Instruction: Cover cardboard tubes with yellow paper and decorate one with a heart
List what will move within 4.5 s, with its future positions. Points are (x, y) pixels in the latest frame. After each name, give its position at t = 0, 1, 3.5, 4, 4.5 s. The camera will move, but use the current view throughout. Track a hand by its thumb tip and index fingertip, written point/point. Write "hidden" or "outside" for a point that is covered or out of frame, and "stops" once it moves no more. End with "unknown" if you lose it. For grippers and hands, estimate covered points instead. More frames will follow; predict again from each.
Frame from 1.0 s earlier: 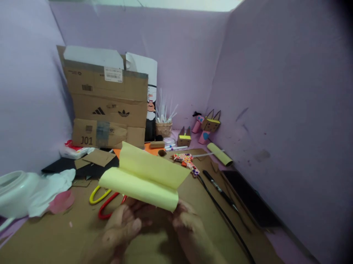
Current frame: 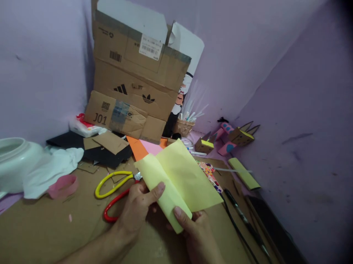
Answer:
yellow paper sheet: (179, 180) (179, 185) (216, 168) (210, 167) (211, 168)
scissors with red and yellow handles: (128, 183) (128, 183) hidden (158, 200) hidden
left hand: (169, 186)/(168, 192) (146, 162)/(145, 165) unknown
right hand: (173, 209)/(168, 200) (182, 213)/(178, 196) (209, 194)/(216, 168) (205, 196)/(209, 170) (203, 196)/(212, 170)

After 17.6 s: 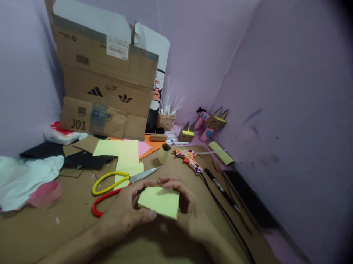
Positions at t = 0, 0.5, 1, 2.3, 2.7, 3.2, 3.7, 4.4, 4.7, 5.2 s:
yellow-covered cardboard tube: (159, 202) (162, 194) (153, 179) (156, 188) (150, 181) (154, 187) (158, 187) (155, 191) (164, 203) (172, 189)
scissors with red and yellow handles: (126, 183) (126, 183) (126, 183) (126, 183) (126, 183) (126, 183) (126, 183) (126, 183) (126, 183) (119, 178)
left hand: (159, 214)/(160, 185) (160, 202)/(156, 182) (154, 184)/(149, 176) (155, 185)/(151, 190) (149, 173)/(145, 181) (150, 175)/(151, 182) (155, 184)/(146, 171) (155, 197)/(152, 169) (146, 214)/(165, 179) unknown
right hand: (162, 219)/(164, 192) (160, 209)/(163, 180) (179, 180)/(176, 176) (161, 184)/(157, 194) (179, 175)/(172, 178) (161, 201)/(164, 175) (164, 199)/(163, 180) (166, 198)/(160, 182) (150, 225)/(150, 203) (159, 200)/(161, 188)

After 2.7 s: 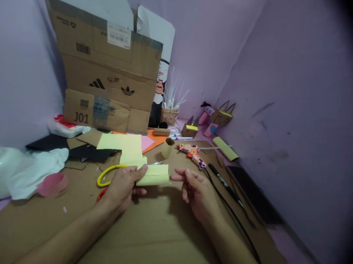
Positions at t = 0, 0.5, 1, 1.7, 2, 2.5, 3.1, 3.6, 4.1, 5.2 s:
yellow-covered cardboard tube: (153, 175) (158, 180) (162, 181) (159, 185) (168, 196) (175, 183) (178, 172) (171, 171) (174, 176) (174, 173)
scissors with red and yellow handles: (124, 175) (124, 175) (124, 175) (124, 175) (124, 175) (119, 171) (115, 166) (138, 180) (143, 182) hidden
left hand: (152, 167)/(149, 174) (153, 169)/(154, 175) (158, 177)/(149, 165) (159, 190)/(155, 163) (150, 207)/(169, 172) unknown
right hand: (183, 169)/(175, 172) (165, 194)/(167, 169) (168, 192)/(167, 174) (170, 191)/(163, 176) (154, 217)/(154, 196) (163, 194)/(164, 182) (172, 178)/(171, 168) (167, 177)/(162, 169) (173, 187)/(163, 177) (168, 180)/(164, 172)

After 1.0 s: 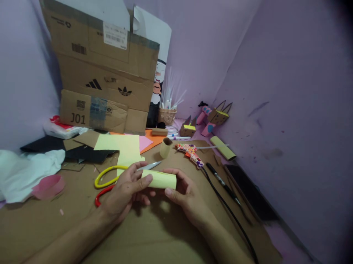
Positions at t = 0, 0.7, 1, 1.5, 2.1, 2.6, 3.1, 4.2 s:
yellow-covered cardboard tube: (159, 180) (157, 185) (165, 196) (173, 182) (176, 171) (169, 171) (172, 175) (172, 172)
scissors with red and yellow handles: (122, 177) (122, 177) (122, 177) (118, 172) (113, 167) (136, 180) (141, 182) hidden
left hand: (156, 177)/(147, 165) (157, 190)/(153, 163) (148, 207)/(166, 172) unknown
right hand: (165, 192)/(165, 174) (168, 191)/(161, 176) (152, 217)/(151, 196) (161, 193)/(162, 182) (170, 178)/(169, 168) (165, 177)/(160, 169) (171, 186)/(161, 177) (166, 179)/(162, 172)

